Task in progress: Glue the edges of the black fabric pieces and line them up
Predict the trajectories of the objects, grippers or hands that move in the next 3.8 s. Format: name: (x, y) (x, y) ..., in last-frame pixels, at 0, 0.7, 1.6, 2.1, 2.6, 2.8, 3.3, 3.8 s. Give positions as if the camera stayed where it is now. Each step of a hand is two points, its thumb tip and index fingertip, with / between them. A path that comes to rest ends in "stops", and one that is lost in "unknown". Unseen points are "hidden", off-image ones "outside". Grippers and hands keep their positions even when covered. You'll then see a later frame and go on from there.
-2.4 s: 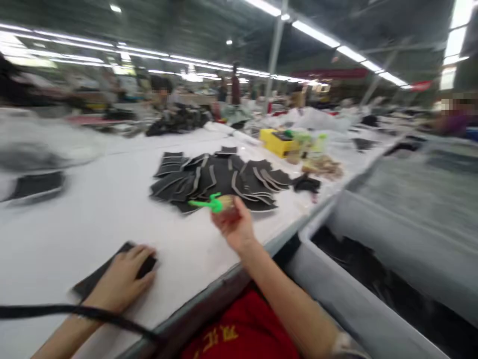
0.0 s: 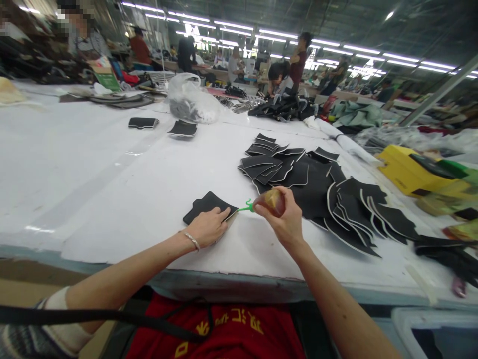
glue bottle with green nozzle: (269, 203) (270, 207) (266, 216) (266, 220) (259, 229) (259, 228) (272, 212) (274, 210)
left hand: (224, 221)/(230, 210) (224, 222)/(229, 211) (219, 230)/(224, 227) (218, 228)/(220, 229) (216, 231)/(221, 230) (217, 229)/(222, 228) (216, 229)/(219, 231) (212, 232)/(217, 232)
right hand: (257, 208)/(271, 192) (258, 212)/(272, 198) (256, 222)/(268, 203) (257, 226)/(269, 205) (253, 231)/(265, 211) (254, 232)/(265, 213) (262, 216)/(276, 201) (269, 211)/(281, 200)

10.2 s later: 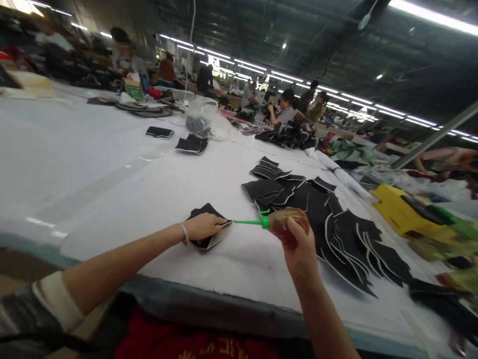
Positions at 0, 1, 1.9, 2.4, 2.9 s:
glue bottle with green nozzle: (287, 221) (257, 218) (252, 230) (252, 233) (253, 235)
right hand: (286, 216)/(288, 209) (247, 222)/(260, 205) (247, 228)/(257, 214) (245, 238)/(254, 221) (246, 241)/(256, 221)

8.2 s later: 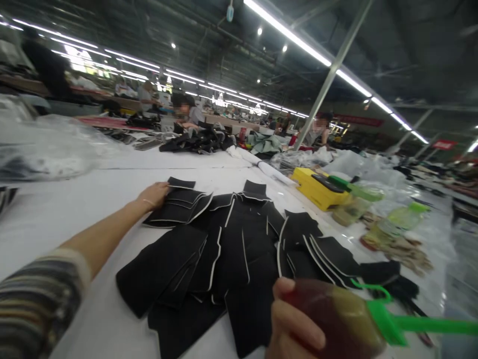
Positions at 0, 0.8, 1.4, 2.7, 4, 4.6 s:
glue bottle with green nozzle: (332, 317) outside outside outside hidden hidden
stack of black fabric pieces: (180, 184) outside hidden hidden hidden hidden
right hand: (313, 309)/(288, 290) (348, 355)/(287, 325) unknown

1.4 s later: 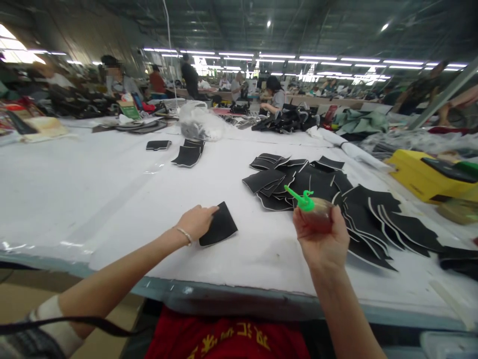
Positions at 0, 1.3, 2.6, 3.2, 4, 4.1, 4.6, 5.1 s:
glue bottle with green nozzle: (317, 213) (276, 208) (247, 205) (250, 203) (240, 219) (241, 218) (238, 223) (249, 217)
stack of black fabric pieces: (216, 224) (206, 213) stops
left hand: (209, 219)/(216, 212) (215, 231)/(214, 225) (217, 219)/(224, 213) (216, 222)/(223, 213) stops
right hand: (334, 206)/(322, 203) (278, 203)/(275, 201) (236, 212)/(246, 193) (239, 208)/(251, 194) (233, 221)/(244, 205) (233, 223)/(244, 206) (232, 228)/(242, 209) (242, 221)/(253, 203)

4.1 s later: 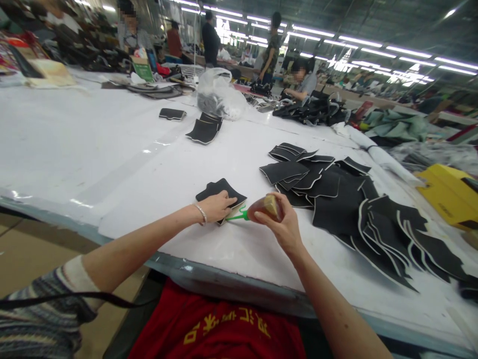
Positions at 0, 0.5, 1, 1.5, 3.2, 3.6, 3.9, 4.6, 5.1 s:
glue bottle with green nozzle: (264, 209) (261, 215) (273, 211) (267, 214) hidden (386, 197) (391, 196) (390, 201) (380, 198)
stack of black fabric pieces: (220, 195) (221, 196) (222, 195) (222, 195) (203, 129) (205, 129) (207, 126) (209, 130) (209, 130)
stack of black fabric pieces: (282, 173) (282, 173) (282, 173) (282, 173) (282, 173) (282, 173) (282, 173) (287, 173) (231, 189)
left hand: (230, 208)/(237, 200) (231, 209)/(237, 201) (230, 208)/(237, 202) (230, 207)/(237, 200) (202, 130)/(198, 132) (213, 143)/(202, 137) (218, 140)/(206, 132) (265, 177)/(282, 171) (251, 175)/(257, 183)
right hand: (256, 214)/(268, 198) (255, 219)/(266, 200) (266, 213)/(278, 195) (263, 214)/(271, 202) unknown

